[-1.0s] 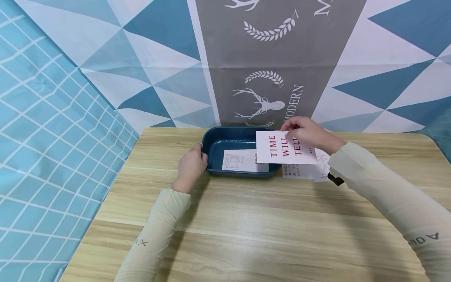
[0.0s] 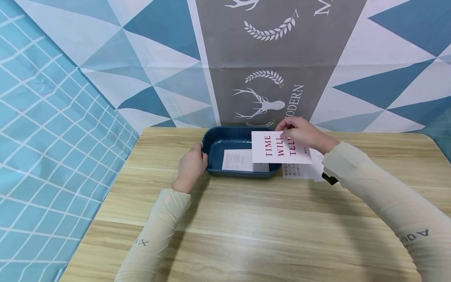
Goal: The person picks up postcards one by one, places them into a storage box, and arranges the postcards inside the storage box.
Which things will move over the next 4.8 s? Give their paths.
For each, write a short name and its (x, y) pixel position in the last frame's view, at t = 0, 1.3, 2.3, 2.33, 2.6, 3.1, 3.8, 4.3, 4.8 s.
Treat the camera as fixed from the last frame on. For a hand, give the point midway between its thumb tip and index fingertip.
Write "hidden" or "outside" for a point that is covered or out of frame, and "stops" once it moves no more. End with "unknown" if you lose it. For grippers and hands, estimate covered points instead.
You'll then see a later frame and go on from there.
white postcard with red TIME WILL TELL lettering: (281, 147) (274, 146) (269, 145) (269, 145) (268, 146) (264, 146) (259, 147) (256, 147) (253, 148)
right hand: (277, 134) (270, 133) (265, 132) (265, 132) (263, 132) (259, 132) (256, 133) (253, 134) (250, 134)

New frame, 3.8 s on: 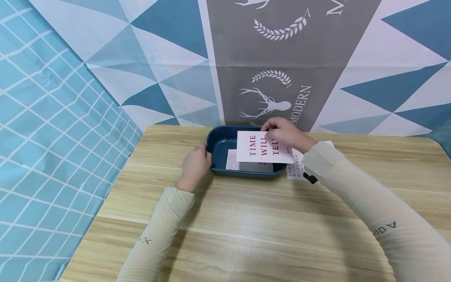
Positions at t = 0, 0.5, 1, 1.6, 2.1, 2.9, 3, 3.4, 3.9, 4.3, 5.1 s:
white postcard with red TIME WILL TELL lettering: (265, 147) (261, 148) (258, 148) (254, 148) (253, 149) (250, 151) (250, 151) (250, 151) stops
right hand: (261, 133) (259, 134) (256, 134) (252, 135) (250, 135) (248, 137) (247, 138) (248, 139) (247, 140) stops

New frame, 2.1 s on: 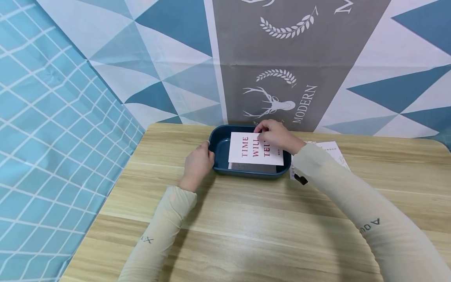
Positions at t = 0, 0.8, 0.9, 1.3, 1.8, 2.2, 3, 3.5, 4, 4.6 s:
white postcard with red TIME WILL TELL lettering: (256, 149) (254, 151) (253, 151) (254, 151) (253, 152) (253, 153) (254, 154) (253, 156) (253, 158) (252, 159)
right hand: (254, 135) (251, 137) (251, 137) (251, 138) (251, 139) (251, 141) (251, 142) (250, 144) (250, 146) (249, 150)

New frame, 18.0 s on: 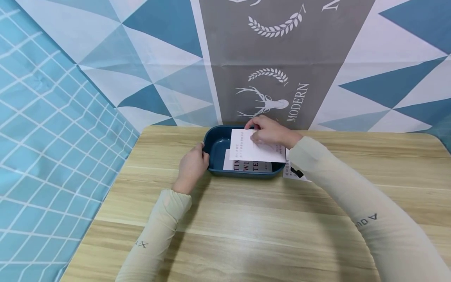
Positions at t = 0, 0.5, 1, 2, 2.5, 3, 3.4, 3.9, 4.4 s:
white postcard with faint Chinese characters: (258, 146) (253, 146) (251, 146) (248, 148) (247, 150) (247, 152) (246, 153) (247, 155) (247, 157)
right hand: (245, 133) (241, 134) (239, 134) (236, 136) (235, 138) (235, 140) (235, 142) (235, 143) (236, 145)

